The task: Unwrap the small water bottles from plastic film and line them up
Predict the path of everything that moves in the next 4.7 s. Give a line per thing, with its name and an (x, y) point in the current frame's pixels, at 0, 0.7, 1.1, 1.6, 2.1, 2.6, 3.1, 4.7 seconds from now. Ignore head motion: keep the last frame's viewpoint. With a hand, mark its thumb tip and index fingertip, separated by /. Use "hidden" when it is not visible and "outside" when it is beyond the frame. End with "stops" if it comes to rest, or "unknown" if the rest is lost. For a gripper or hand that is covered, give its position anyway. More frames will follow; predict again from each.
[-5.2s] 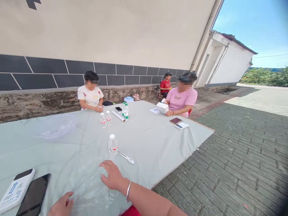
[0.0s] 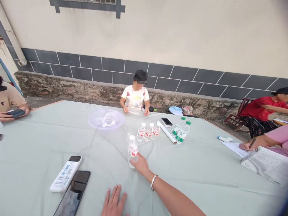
small water bottle with red label: (133, 151) outside outside outside outside outside hidden (163, 206)
white utility knife: hidden outside outside (152, 215) outside outside stops
clear plastic film: (133, 155) outside outside outside outside outside outside outside
left hand: (126, 213)/(125, 195) (138, 214)/outside (134, 215)/outside (127, 214)/outside (124, 214)/(123, 210) (119, 213)/outside (106, 215)/outside outside
right hand: (131, 161)/(132, 157) outside outside (148, 204)/(146, 200) outside outside/(143, 210) unknown

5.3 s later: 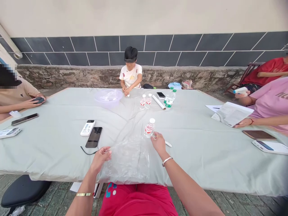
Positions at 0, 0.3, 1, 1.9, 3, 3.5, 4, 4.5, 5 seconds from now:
small water bottle with red label: (149, 128) (150, 128) (150, 128) (150, 128) (136, 103) stops
clear plastic film: (127, 161) (124, 158) (123, 156) (129, 155) (128, 150) (121, 141) (107, 98) stops
left hand: (112, 150)/(110, 148) (115, 147)/(113, 143) (116, 156)/(114, 162) (129, 148)/(129, 149) (125, 140)/(126, 142) (122, 131)/(120, 132) (108, 94)/(108, 96) (118, 143)/(118, 137) (115, 148)/(115, 140)
right hand: (148, 137)/(150, 132) (121, 167)/(124, 142) (139, 154)/(136, 155) (129, 158)/(126, 151) (134, 108)/(139, 106) (137, 118)/(139, 113) (139, 130)/(138, 125) (138, 129)/(137, 125) (140, 136)/(140, 129)

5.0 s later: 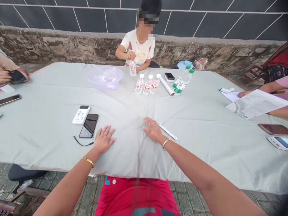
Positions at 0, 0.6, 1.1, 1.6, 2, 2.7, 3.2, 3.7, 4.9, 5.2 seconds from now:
small water bottle with red label: (133, 68) (133, 68) (133, 68) (133, 68) (133, 68) (131, 80) (129, 90) (133, 130) (143, 140) (143, 140)
white utility knife: (168, 133) (168, 133) (168, 133) (168, 133) (168, 133) (168, 133) (168, 133) (168, 133) (154, 127) (150, 133)
clear plastic film: (133, 70) (133, 70) (133, 70) (133, 70) (133, 70) (131, 82) (129, 92) (132, 136) (144, 147) (143, 148)
right hand: (143, 126)/(143, 118) (145, 132)/(145, 124) stops

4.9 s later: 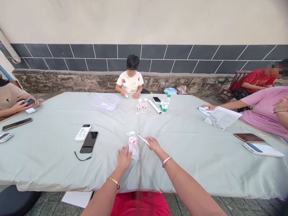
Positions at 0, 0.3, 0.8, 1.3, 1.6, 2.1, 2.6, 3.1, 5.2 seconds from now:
small water bottle with red label: (133, 145) (133, 146) (131, 146) (131, 146) (129, 144) (127, 144) (128, 144) (133, 146) (141, 133)
white utility knife: (144, 140) (141, 146) (151, 159) (153, 146) (156, 149) stops
clear plastic film: (134, 152) (134, 153) (133, 152) (133, 153) (130, 150) (130, 154) (128, 150) (130, 154) hidden
left hand: (131, 150)/(128, 146) (130, 150)/(128, 146) (130, 150)/(128, 146) (130, 150)/(129, 146) (127, 146)/(128, 151) (124, 144)/(126, 147) (124, 144)/(123, 147) (125, 147)/(124, 154) unknown
right hand: (147, 139)/(145, 141) (143, 145)/(141, 144) (153, 155)/(150, 155) (150, 155)/(147, 150) (131, 155)/(129, 155) (136, 160)/(134, 159) (132, 146)/(132, 141) (135, 146)/(136, 142) (138, 137)/(142, 132)

